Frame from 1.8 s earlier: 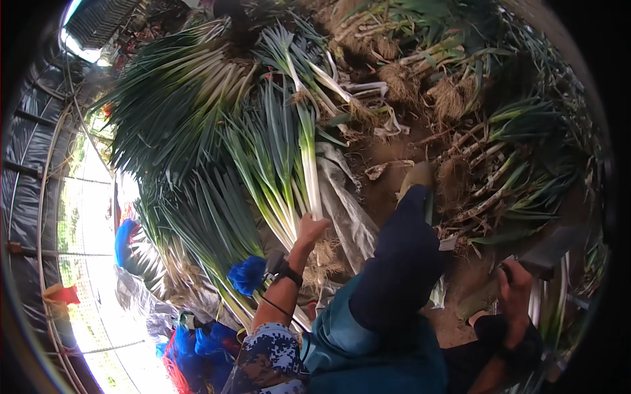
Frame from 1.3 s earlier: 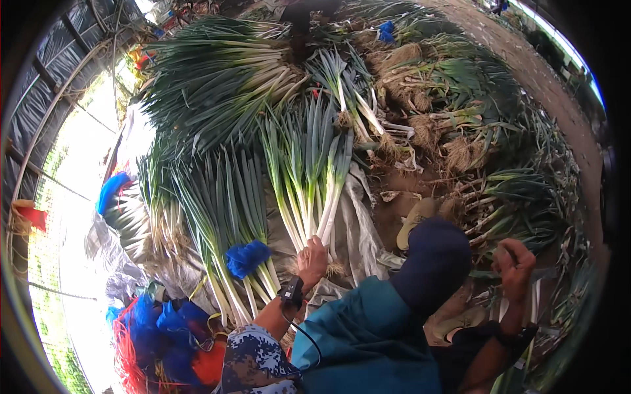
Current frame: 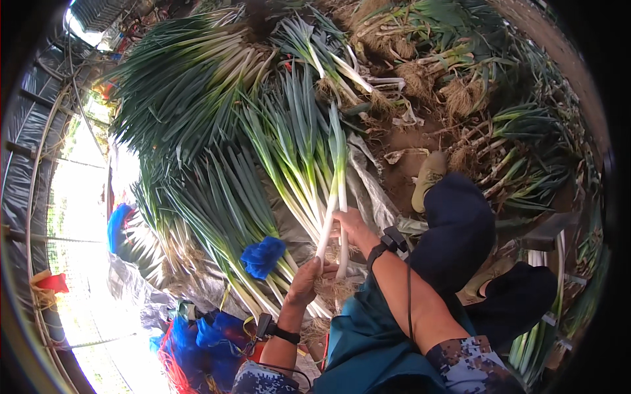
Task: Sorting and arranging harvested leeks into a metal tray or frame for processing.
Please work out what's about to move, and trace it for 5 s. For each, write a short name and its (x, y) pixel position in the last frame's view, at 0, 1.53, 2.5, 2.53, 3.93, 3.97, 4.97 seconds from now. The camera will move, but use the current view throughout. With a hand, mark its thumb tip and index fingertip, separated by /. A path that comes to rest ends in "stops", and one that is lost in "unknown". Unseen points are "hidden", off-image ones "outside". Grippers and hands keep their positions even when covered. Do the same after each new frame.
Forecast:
pair of peeled leeks: (338, 179) (338, 196) (528, 134) (551, 142) (556, 313) (557, 313) (560, 324)
left hand: (320, 258)/(333, 262) (338, 280)/(339, 280) (365, 239)/(371, 227) (390, 232)/(394, 222) (563, 244)/(557, 249) (565, 243)/(558, 246) (527, 296)/(534, 289)

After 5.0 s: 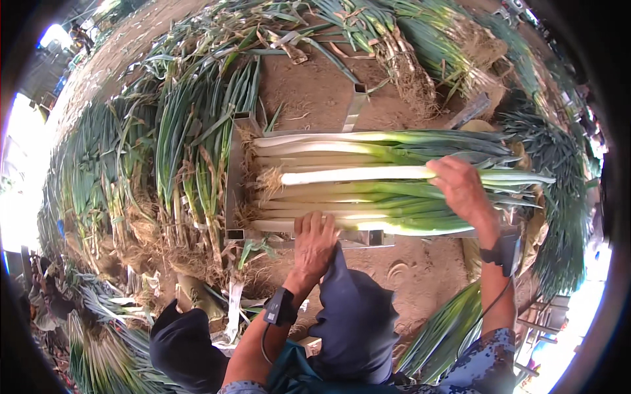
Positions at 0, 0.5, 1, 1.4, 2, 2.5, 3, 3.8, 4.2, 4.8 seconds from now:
pair of peeled leeks: (414, 173) (410, 174) (376, 190) (371, 196) (377, 192) (377, 192) hidden hidden hidden hidden
single peeled leek: hidden hidden (371, 174) (371, 174) (393, 173) (394, 170) (383, 174) (374, 185) (407, 117) outside
left hand: (338, 232)/(332, 217) (336, 216)/(325, 204) (337, 222)/(323, 207) (337, 222)/(323, 210) (302, 197)/(301, 184) (307, 203)/(298, 190) (306, 199)/(298, 187) (306, 197)/(300, 188) (319, 227)/(315, 202) (185, 389)/(181, 388)
right hand: (436, 181)/(432, 162) (434, 186)/(429, 170) (386, 195)/(383, 193) (379, 201)/(374, 200) (411, 171)/(409, 163) (402, 179)/(402, 166) (395, 183)/(392, 170) (382, 184)/(380, 173) (453, 125)/(441, 98) (114, 385)/(106, 386)

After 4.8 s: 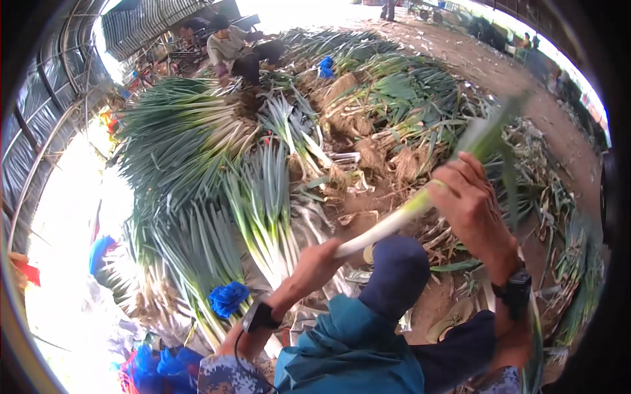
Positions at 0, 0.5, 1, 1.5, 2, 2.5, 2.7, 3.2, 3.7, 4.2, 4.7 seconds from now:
single peeled leek: (419, 204) (335, 218) (289, 238) (106, 240) hidden hidden hidden hidden hidden hidden hidden
pair of peeled leeks: hidden hidden hidden hidden hidden hidden (276, 230) (278, 228) (258, 200) (283, 228) (487, 171)
left hand: (348, 255)/(341, 249) (310, 295)/(306, 291) (292, 321)/(287, 312) (144, 298)/(141, 299) (283, 290)/(280, 289) (292, 282)/(286, 281) (305, 281)/(291, 279) (285, 274)/(289, 278) (245, 256)/(257, 258) (281, 355)/(284, 345) (362, 293)/(366, 289)
right hand: (446, 196)/(442, 185) (360, 169)/(361, 175) (299, 184)/(302, 181) (244, 213)/(236, 186) (492, 196)/(492, 188) (475, 254)/(474, 251) (472, 265)/(473, 261) (457, 263)/(458, 261) (315, 185)/(319, 189) (291, 199)/(282, 204) (568, 166)/(557, 149)

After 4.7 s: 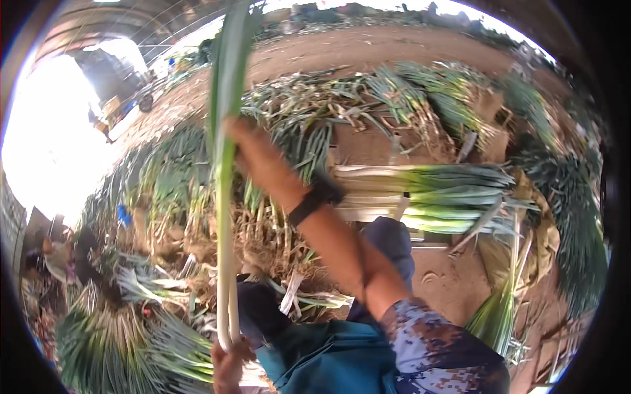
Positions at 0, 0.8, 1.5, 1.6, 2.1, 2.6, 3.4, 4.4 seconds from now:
pair of peeled leeks: (225, 187) (444, 187) (450, 185) (454, 181) (442, 190) (435, 198) (437, 187) (408, 200)
left hand: (238, 347)/(244, 340) (386, 181)/(383, 184) (380, 191)/(381, 194) (374, 195)/(375, 197) (358, 198)/(354, 195) (354, 199)/(351, 196) (385, 211)/(383, 207) (379, 217)/(376, 213)
right hand: (227, 125)/(225, 119) (477, 194)/(476, 192) (460, 196)/(458, 189) (463, 184)/(461, 178) (452, 197)/(446, 189) (440, 204)/(435, 196) (446, 192)/(446, 189) (411, 202)/(414, 197)

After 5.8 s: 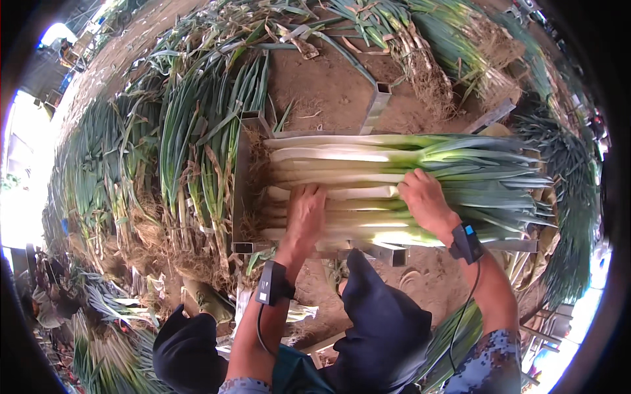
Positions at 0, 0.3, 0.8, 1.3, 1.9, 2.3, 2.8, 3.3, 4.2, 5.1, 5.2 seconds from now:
left hand: (321, 206)/(325, 190) (321, 211)/(324, 196) (317, 203)/(317, 193) (319, 201)/(316, 190) (324, 195)/(314, 190) (314, 195)/(313, 190) (319, 181)/(315, 178) (331, 185)/(323, 181) (310, 192)/(313, 185) (274, 199)/(272, 188) (273, 197)/(272, 188)
right hand: (407, 198)/(406, 196) (404, 213)/(401, 213) (401, 207)/(398, 204) (399, 194)/(399, 196) (386, 194)/(388, 185) (381, 184)/(391, 184) (382, 194)/(385, 181) (384, 201)/(390, 185) (381, 204)/(375, 191) (370, 197)/(374, 187) (372, 200)/(375, 190)

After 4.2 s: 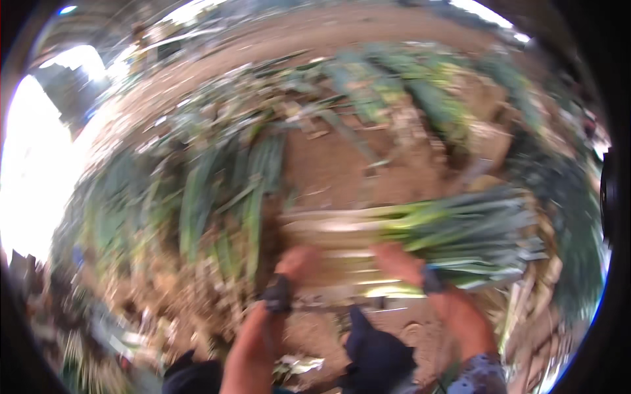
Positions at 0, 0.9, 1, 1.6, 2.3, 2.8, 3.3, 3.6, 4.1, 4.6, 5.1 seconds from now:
left hand: (317, 257)/(320, 251) (286, 263)/(285, 253) (286, 261)/(285, 253) (290, 264)/(291, 257) (291, 253)/(291, 253) (308, 222)/(308, 219) (335, 259)/(333, 255) (337, 261)/(330, 255) (335, 262)/(329, 254) (333, 260)/(323, 249) (337, 263)/(327, 254)
right hand: (380, 265)/(375, 254) (369, 259)/(372, 251) (371, 261)/(374, 253) (372, 267)/(379, 260) (372, 270)/(377, 264) (367, 263)/(373, 258) (369, 262)/(372, 255) (365, 230)/(367, 219) (367, 251)/(372, 250) (356, 254)/(363, 254) (389, 266)/(392, 252)

